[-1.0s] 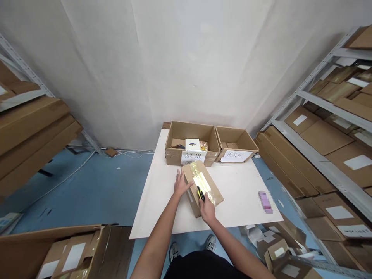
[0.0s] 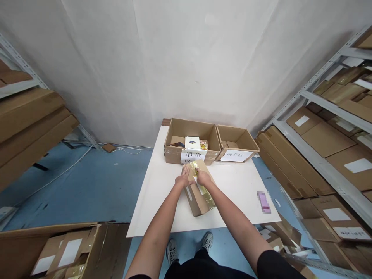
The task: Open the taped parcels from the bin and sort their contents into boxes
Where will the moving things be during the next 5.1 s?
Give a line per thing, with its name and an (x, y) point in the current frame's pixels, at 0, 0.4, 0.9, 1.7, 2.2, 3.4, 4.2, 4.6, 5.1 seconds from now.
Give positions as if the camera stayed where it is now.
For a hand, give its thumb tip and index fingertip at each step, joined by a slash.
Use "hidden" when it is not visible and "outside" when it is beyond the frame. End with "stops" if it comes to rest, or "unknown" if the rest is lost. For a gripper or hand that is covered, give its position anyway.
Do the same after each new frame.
large taped cardboard parcel: (200, 190) (201, 185) (202, 184) (206, 179) (206, 179) (218, 183) (209, 182) stops
yellow and black utility knife: (207, 187) (216, 206) (225, 192) (231, 180) (234, 182) (232, 172) (228, 164) (234, 177) (233, 183)
left hand: (195, 182)/(189, 168) (195, 180)/(189, 167) (197, 178)/(188, 168) (217, 184)/(210, 175) (215, 185)/(208, 175) (214, 180)/(213, 171) (207, 184)/(197, 178) (214, 184)/(208, 175) (214, 184)/(209, 175)

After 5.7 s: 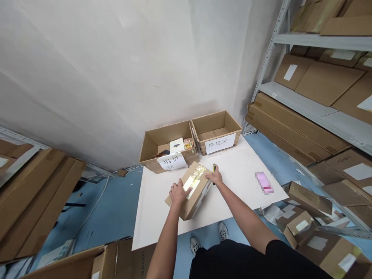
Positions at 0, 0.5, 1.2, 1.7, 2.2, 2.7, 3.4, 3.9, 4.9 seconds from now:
large taped cardboard parcel: (191, 190) (191, 190) (189, 191) (184, 193) (181, 195) (183, 197) (183, 195) (184, 196) (183, 199)
yellow and black utility knife: (214, 170) (229, 186) (236, 189) stops
left hand: (190, 187)/(180, 179) (188, 186)/(178, 181) (186, 188)/(175, 185) (177, 192)/(175, 196) (168, 197)/(168, 198) (168, 198)/(170, 198) (170, 197)/(171, 197) (169, 197)/(170, 194) (179, 230)/(179, 223)
right hand: (205, 177)/(215, 166) (228, 181)/(229, 183) unknown

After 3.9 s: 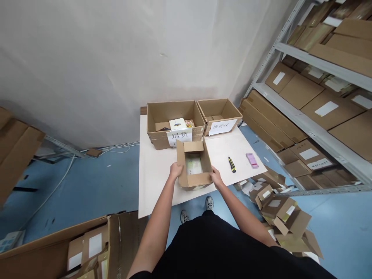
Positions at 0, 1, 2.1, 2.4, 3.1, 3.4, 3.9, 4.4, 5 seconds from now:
large taped cardboard parcel: (194, 165) (195, 167) (198, 163) (188, 162) (157, 166) (153, 167) stops
green and white book: (194, 165) (194, 165) (195, 160) (184, 149) (202, 161) (203, 163) (203, 163) (204, 162) (206, 155)
clear plastic bag: hidden hidden (195, 162) (185, 149) (205, 161) (206, 163) (222, 154) (224, 151) (224, 151)
left hand: (182, 165)/(180, 164) (193, 191)/(192, 186) (191, 185)/(192, 184) (184, 182)/(185, 181) (155, 189)/(155, 186) (195, 173)/(197, 172) (199, 174)/(198, 174) (203, 169)/(201, 168) (199, 161)/(195, 157)
right hand: (209, 173)/(206, 167) (194, 175)/(191, 162) (193, 176)/(192, 160) (195, 163)/(191, 148) (203, 173)/(200, 163) (204, 175)/(203, 168) (227, 154)/(229, 151) (214, 173)/(209, 167) (212, 159)/(211, 157)

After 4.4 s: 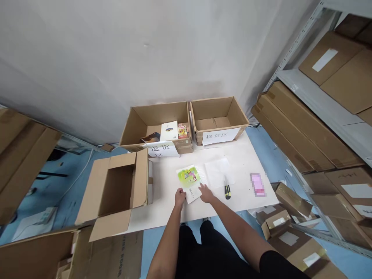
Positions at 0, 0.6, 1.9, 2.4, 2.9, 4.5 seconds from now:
green and white book: (190, 183) (188, 177) (191, 154) (188, 158) (178, 141) (177, 131)
clear plastic bag: (218, 173) (218, 173) hidden hidden hidden (197, 176)
left hand: (187, 192)/(185, 190) (177, 187)/(175, 180) (201, 184)/(197, 165) (169, 179)/(167, 160) (174, 169)/(173, 154) unknown
right hand: (201, 198)/(198, 187) (194, 186)/(196, 180) (198, 193)/(193, 171) (208, 178)/(205, 162) (173, 181)/(169, 164) (201, 182)/(201, 181)

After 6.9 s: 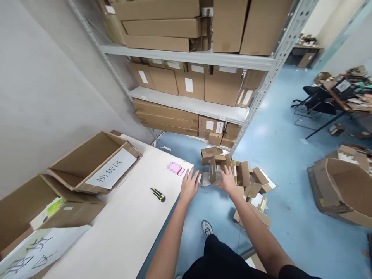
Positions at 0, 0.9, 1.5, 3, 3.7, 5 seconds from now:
small taped cardboard parcel: outside outside outside outside hidden (98, 261)
right hand: (220, 180)/(218, 170) outside unknown

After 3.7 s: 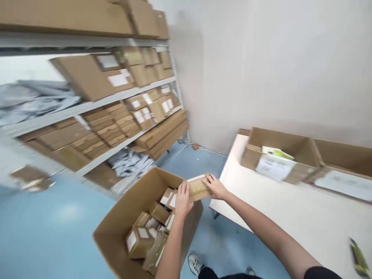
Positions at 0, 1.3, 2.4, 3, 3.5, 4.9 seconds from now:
yellow and black utility knife: (359, 259) (359, 259) (311, 198) (293, 190) (303, 218) (331, 223)
small taped cardboard parcel: (198, 188) (281, 196) (291, 198) (289, 199) (291, 200) (294, 203)
left hand: (190, 201)/(190, 182) (283, 201)/(280, 189) (287, 203)/(284, 190) (286, 206)/(286, 191) (287, 205)/(286, 190) (302, 213)/(300, 202)
right hand: (213, 195)/(201, 179) (283, 207)/(295, 203) (312, 205)/(312, 194) (293, 196)/(290, 185) (304, 227)/(297, 212) (327, 217)/(320, 211)

